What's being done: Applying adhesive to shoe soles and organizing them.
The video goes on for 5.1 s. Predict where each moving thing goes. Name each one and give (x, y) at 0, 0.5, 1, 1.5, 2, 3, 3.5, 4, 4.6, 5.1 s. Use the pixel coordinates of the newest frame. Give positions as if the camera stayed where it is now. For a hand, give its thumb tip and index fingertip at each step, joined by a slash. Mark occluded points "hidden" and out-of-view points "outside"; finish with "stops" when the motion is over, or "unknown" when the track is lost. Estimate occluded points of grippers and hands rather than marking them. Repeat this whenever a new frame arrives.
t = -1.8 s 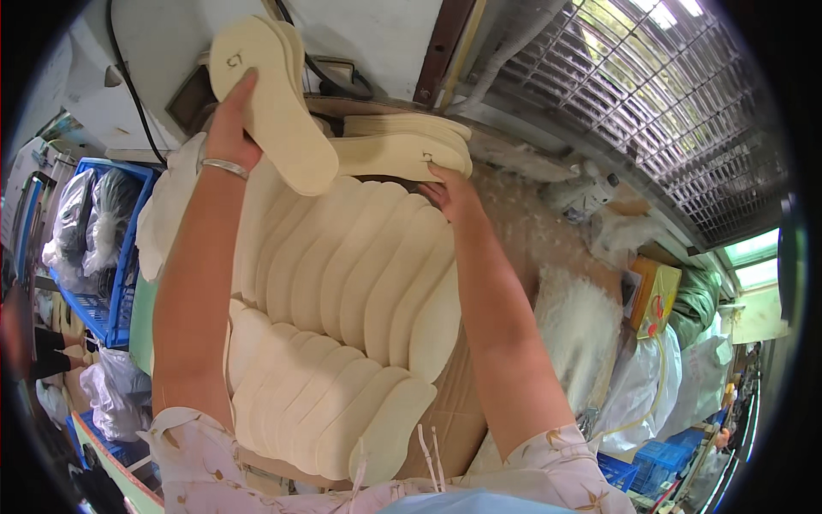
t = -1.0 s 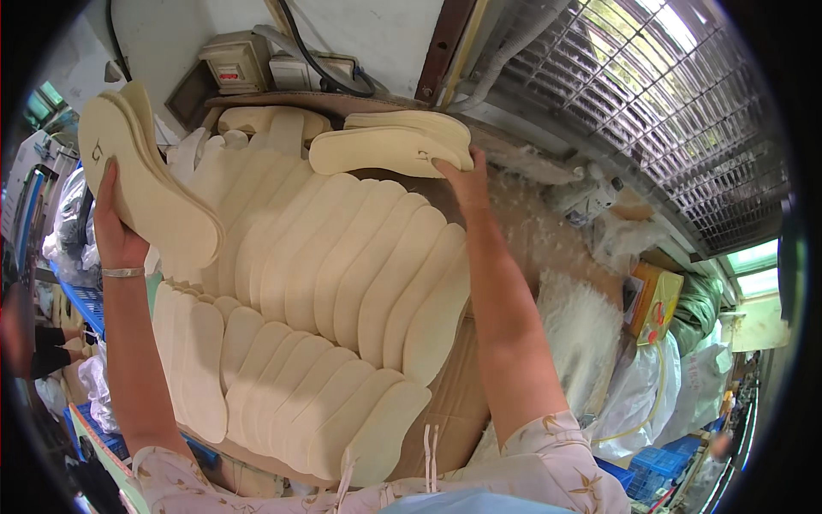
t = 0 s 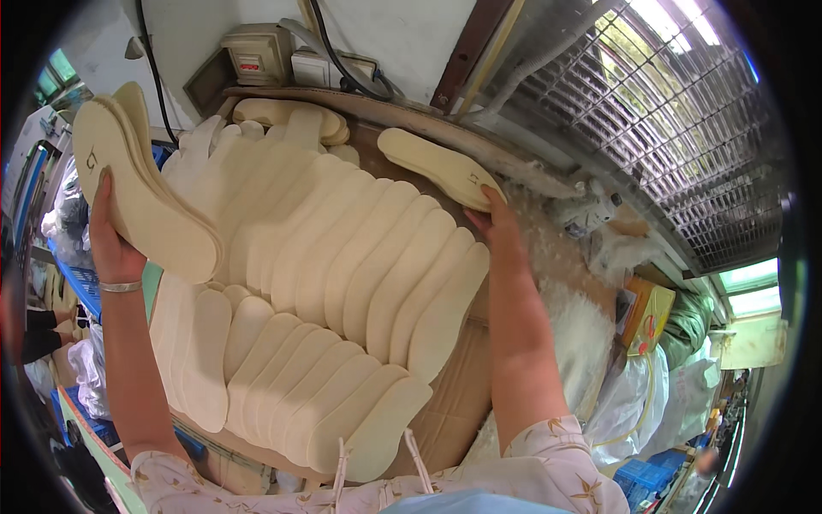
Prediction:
stack of cream insoles: (145, 187) (158, 192) (147, 216) (148, 233) (139, 237) (146, 250) (137, 270) (302, 324) (488, 488) (482, 489)
stack of cream insoles: (441, 167) (448, 179) (447, 166) (438, 160) (441, 154) (414, 164) (416, 149) (430, 159) stops
right hand: (485, 186)/(482, 190) (496, 196)/(490, 200) (484, 212)/(524, 183) (503, 182)/(506, 153) (492, 189)/(491, 150) (468, 183)/(486, 192) (421, 179)/(444, 148) (379, 365)/(379, 292) (468, 495)/(484, 461) (480, 478)/(473, 457)

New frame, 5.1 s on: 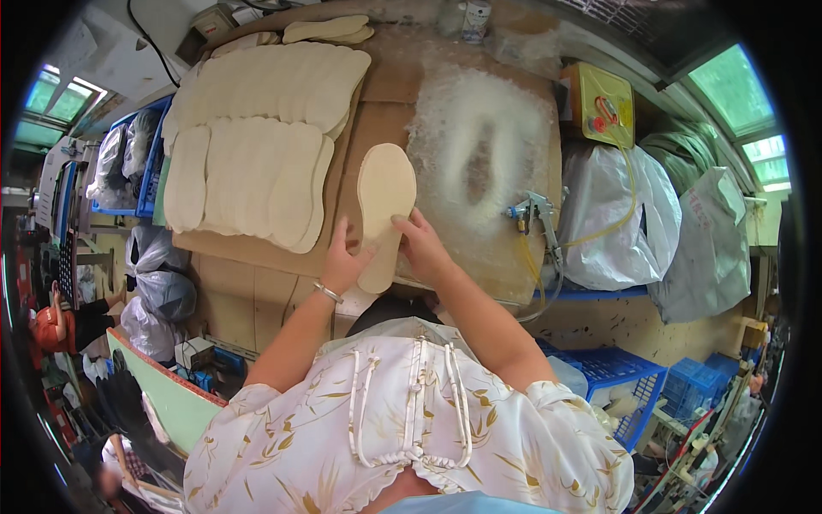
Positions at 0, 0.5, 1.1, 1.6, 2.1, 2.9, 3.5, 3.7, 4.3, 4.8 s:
stack of cream insoles: (384, 216) (375, 188) (382, 192) (374, 185) stops
metal glue spray gun: (536, 216) (536, 216) (536, 216) (536, 216) (533, 218) (529, 202) (588, 275) (586, 273) (537, 183) (535, 179)
single cream insole: hidden hidden hidden hidden hidden (407, 200) (488, 146) (485, 150) (475, 150) (476, 149)
left hand: (375, 247)/(352, 215) (372, 230)/(362, 198) (364, 220)/(368, 204) (363, 218)/(348, 205) (351, 206)/(346, 201) (376, 241)/(373, 228) (461, 165)/(459, 159) (462, 181)/(462, 178) (459, 202)/(460, 206) (456, 206)/(459, 210)
right hand: (395, 220)/(392, 206) (378, 198)/(383, 182) (383, 189)/(376, 173) (528, 271)/(536, 260) (541, 235)/(553, 232) (545, 216)/(552, 208) (577, 290)/(568, 284) (574, 290)/(564, 285) (529, 200)/(530, 207) (528, 197)/(529, 204)

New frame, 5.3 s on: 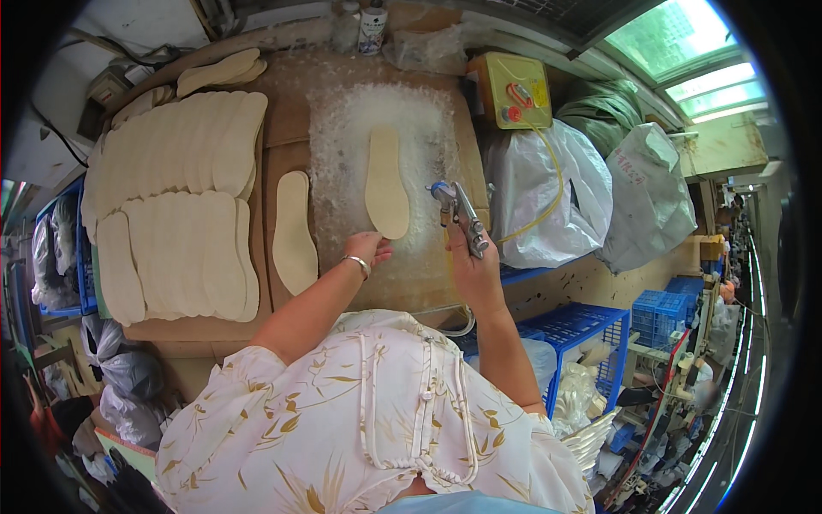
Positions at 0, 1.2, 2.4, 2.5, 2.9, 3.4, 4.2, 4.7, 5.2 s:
metal glue spray gun: (459, 212) (441, 212) (448, 199) (449, 204) (447, 216) (454, 228) (445, 251) (453, 261) (453, 273)
right hand: (451, 229)/(453, 234) (438, 227)/(443, 232) (441, 214)/(446, 220) (443, 219)/(448, 225) (442, 230)/(449, 235) (446, 244)/(452, 247) (442, 266)/(449, 266) (448, 276)/(455, 276) (448, 292)/(455, 288)

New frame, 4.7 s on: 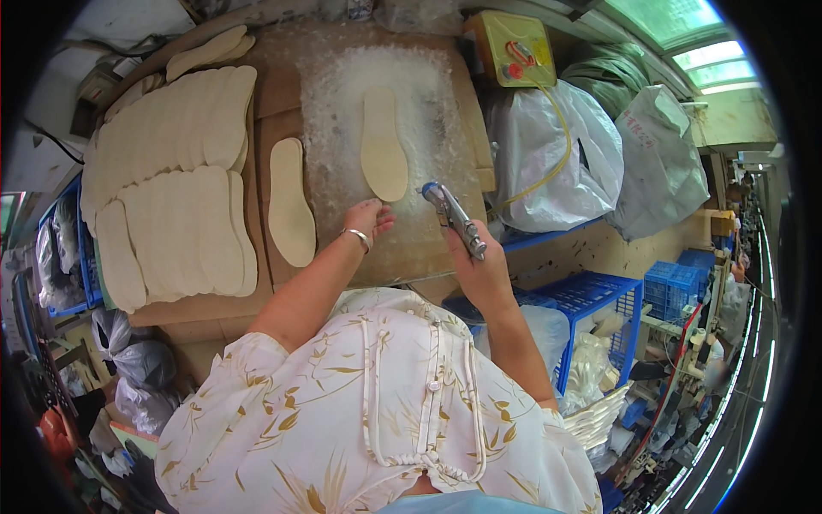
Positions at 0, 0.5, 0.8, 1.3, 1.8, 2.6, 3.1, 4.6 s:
metal glue spray gun: (452, 216) (452, 228) (449, 235) (452, 240) (453, 247) (460, 252) (453, 263) (443, 209)
single cream insole: (383, 145) (383, 145) (383, 145) (383, 145) (383, 145) (383, 145) (383, 145) (174, 150)
right hand: (448, 234)/(456, 234) (449, 251)/(457, 247) (448, 256)/(456, 252) (449, 260)/(458, 256) (451, 270)/(459, 264) (455, 274)/(463, 271) (454, 281)/(462, 278) (446, 225)/(441, 225)

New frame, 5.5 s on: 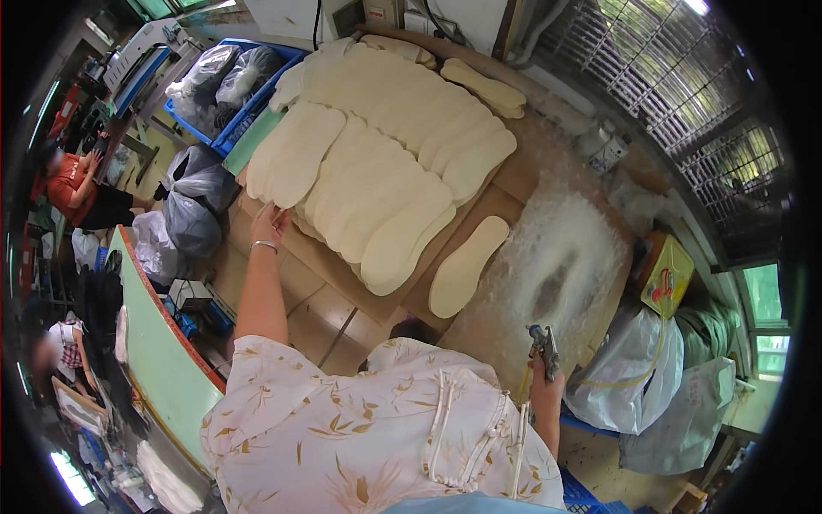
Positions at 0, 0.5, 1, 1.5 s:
metal glue spray gun: (545, 350) (545, 357) (552, 381) (558, 384)
single cream insole: hidden hidden (466, 252) (487, 261)
left hand: (271, 204)/(273, 202) (445, 292)/(428, 258) (460, 294)/(428, 250) (473, 278)/(473, 267)
right hand: (539, 361)/(537, 357) (539, 369)/(538, 367) (546, 390)/(545, 389) (551, 395)/(551, 392)

